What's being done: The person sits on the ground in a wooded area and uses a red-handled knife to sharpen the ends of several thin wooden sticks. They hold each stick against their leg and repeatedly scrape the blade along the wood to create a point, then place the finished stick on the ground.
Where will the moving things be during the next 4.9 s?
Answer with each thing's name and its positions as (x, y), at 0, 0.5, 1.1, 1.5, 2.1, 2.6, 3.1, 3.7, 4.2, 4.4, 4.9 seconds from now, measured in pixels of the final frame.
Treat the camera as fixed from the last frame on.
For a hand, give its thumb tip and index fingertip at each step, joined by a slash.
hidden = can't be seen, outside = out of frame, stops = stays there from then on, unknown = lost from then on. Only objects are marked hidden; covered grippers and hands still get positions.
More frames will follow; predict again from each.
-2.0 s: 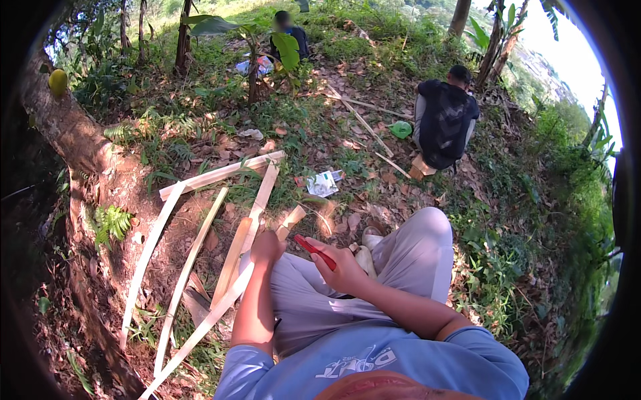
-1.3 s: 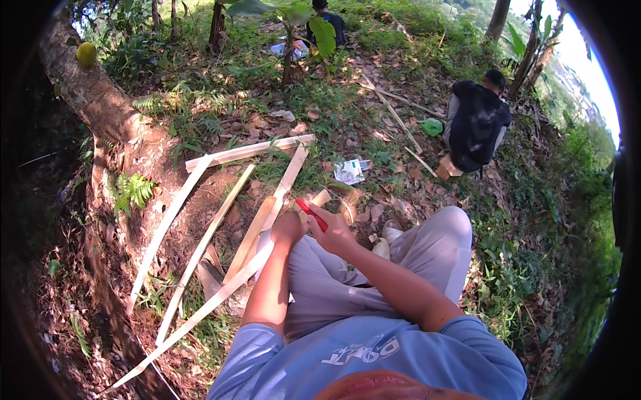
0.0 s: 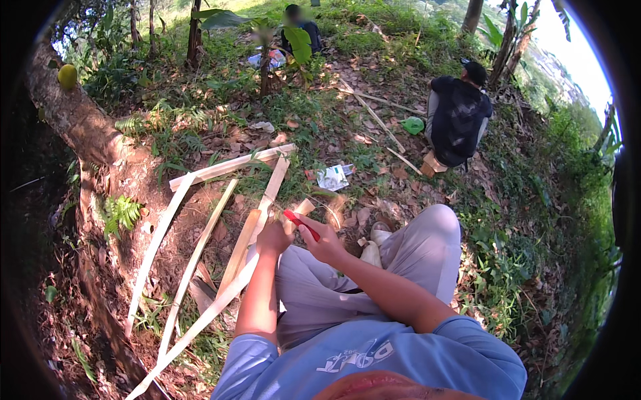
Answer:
red-handled saw knife: (288, 214) (286, 212) (286, 213) (284, 214) (284, 212) (285, 214) (291, 216) (293, 213) (295, 215) (302, 223) (332, 247)
long pointed bamboo strip: (222, 301) (226, 294) (228, 293) (231, 290) (228, 291) (232, 288) (230, 292) (218, 307) stops
right hand: (301, 228)/(298, 215) (304, 223)/(296, 213) (303, 226)/(295, 214) (299, 227)/(292, 216) (301, 225)/(294, 214) (296, 231)/(295, 215) (302, 231)/(301, 214) (314, 232)/(312, 215) (316, 233)/(314, 216) (324, 244)/(322, 226) (360, 269)/(357, 249)

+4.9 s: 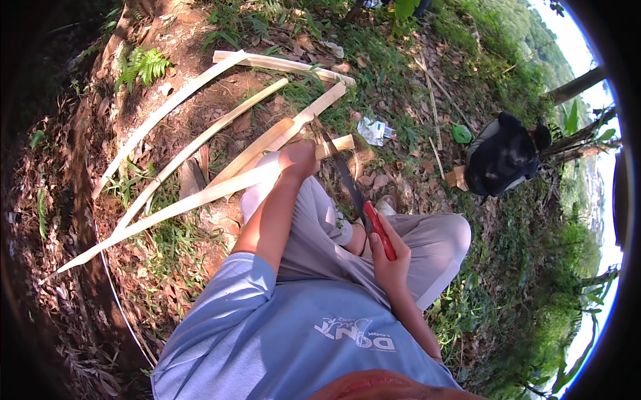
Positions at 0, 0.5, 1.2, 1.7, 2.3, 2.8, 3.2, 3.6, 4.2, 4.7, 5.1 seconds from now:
red-handled saw knife: (359, 198) (367, 213) (339, 159) (323, 130) (326, 132) (338, 162) (361, 207) (329, 147) (326, 143) (329, 140) (367, 207)
long pointed bamboo strip: (202, 198) (205, 197) (201, 202) (203, 199) (216, 190) (227, 181) (227, 185) (206, 195) (204, 198) (199, 197) (209, 196)
left hand: (311, 157)/(310, 152) (311, 158)/(310, 152) (313, 162)/(310, 155) (315, 157)/(306, 150) (313, 155)/(301, 149) (303, 155)/(295, 143) (305, 156)/(299, 147) (311, 158)/(304, 151) (313, 160)/(307, 153) (314, 161)/(308, 155) (318, 162)/(315, 154)
right hand: (374, 234)/(380, 214) (385, 255)/(391, 229) (352, 190)/(358, 172) (324, 149)/(329, 137) (327, 153)/(334, 139) (339, 186)/(346, 166) (363, 236)/(370, 212) (332, 170)/(337, 152) (328, 164)/(330, 147) (333, 161)/(338, 149) (375, 236)/(382, 216)

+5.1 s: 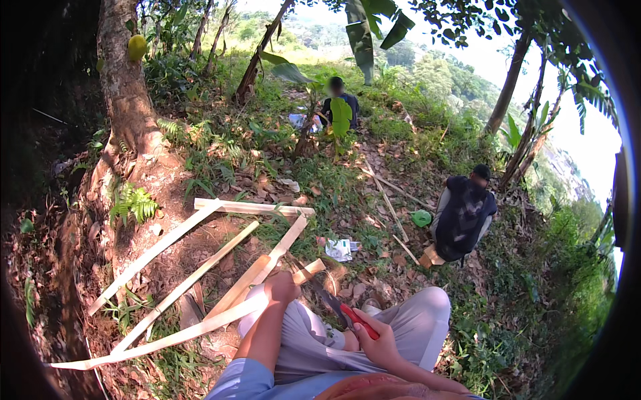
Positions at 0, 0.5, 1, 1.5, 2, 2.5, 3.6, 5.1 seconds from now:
red-handled saw knife: (340, 308) (289, 258) (317, 290) (302, 271) (313, 295) (326, 301) (310, 283) (345, 318)
left hand: (294, 287)/(289, 282) (286, 278)/(275, 280) (286, 284)/(276, 281) (287, 284)/(280, 280) (287, 285)/(279, 282) (289, 290)/(284, 285) stops
right hand: (354, 327)/(356, 311) (289, 270)/(290, 255) (326, 308)/(326, 292) (307, 288)/(309, 273) (322, 314)/(324, 297) (344, 323)/(344, 307) (324, 299)/(324, 287) (369, 341)/(368, 327)

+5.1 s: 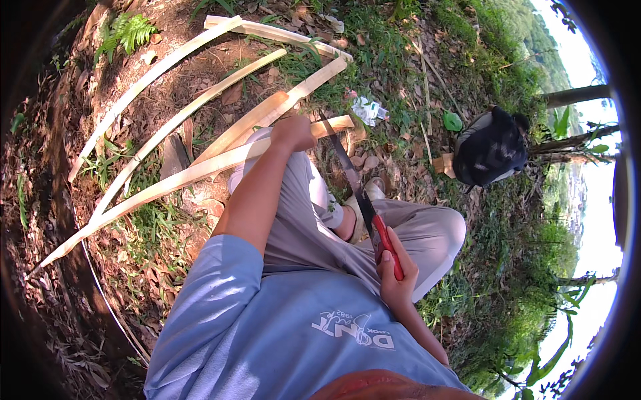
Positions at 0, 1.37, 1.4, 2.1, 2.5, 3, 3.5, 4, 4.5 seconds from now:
red-handled saw knife: (368, 208) (328, 114) (327, 116) (342, 151) (368, 191) (330, 124) (385, 204) (330, 114) (358, 184)
long pointed bamboo strip: (186, 177) (181, 176) (181, 177) (180, 181) (184, 181) (152, 198) (172, 190) (186, 180) (192, 175)
right hand: (383, 250)/(387, 230) (341, 140)/(343, 126) (341, 143)/(343, 128) (361, 168)/(362, 153) (390, 229)/(389, 210) (353, 139)/(351, 126) (412, 237)/(410, 217) (343, 141)/(345, 127) (373, 215)/(375, 197)

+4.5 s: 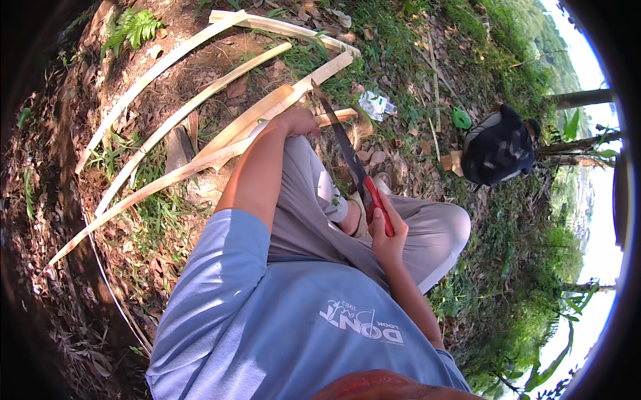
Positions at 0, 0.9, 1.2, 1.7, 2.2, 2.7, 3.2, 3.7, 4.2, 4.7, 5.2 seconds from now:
red-handled saw knife: (362, 178) (334, 115) (370, 195) (328, 104) (369, 195) (338, 124) (351, 157) (347, 154) (350, 160) (347, 152) (322, 106)
long pointed bamboo strip: (196, 166) (193, 168) (194, 171) (192, 175) (193, 173) (193, 174) (192, 171) (196, 177) (209, 164) stops
right hand: (376, 210)/(379, 191) (346, 145)/(349, 129) (388, 242)/(393, 218) (340, 128)/(343, 112) (387, 234)/(391, 212) (353, 151)/(357, 134) (364, 191)/(369, 172) (362, 184)/(367, 166) (359, 193)/(367, 172) (354, 184)/(359, 162) (322, 127)/(328, 111)

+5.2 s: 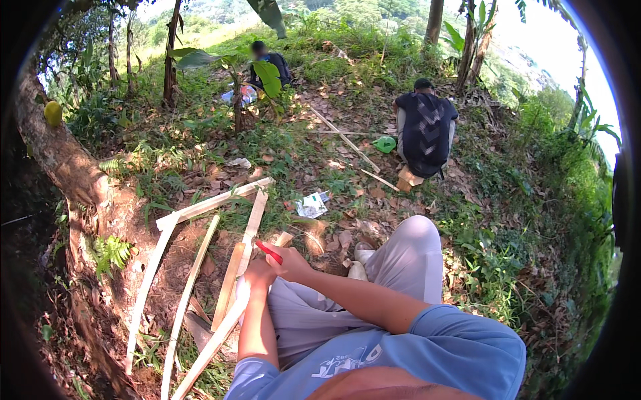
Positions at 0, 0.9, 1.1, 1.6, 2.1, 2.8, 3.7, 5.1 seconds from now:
red-handled saw knife: (258, 244) (325, 278) (301, 268) (267, 243) (267, 243) (292, 258) (272, 248) (295, 254)
right hand: (269, 257)/(266, 244) (357, 296)/(347, 277) (329, 284)/(320, 268) (289, 255)/(285, 242) (288, 256)/(285, 242) (317, 269)/(310, 255) (289, 256)/(286, 245) (317, 259)/(313, 249)

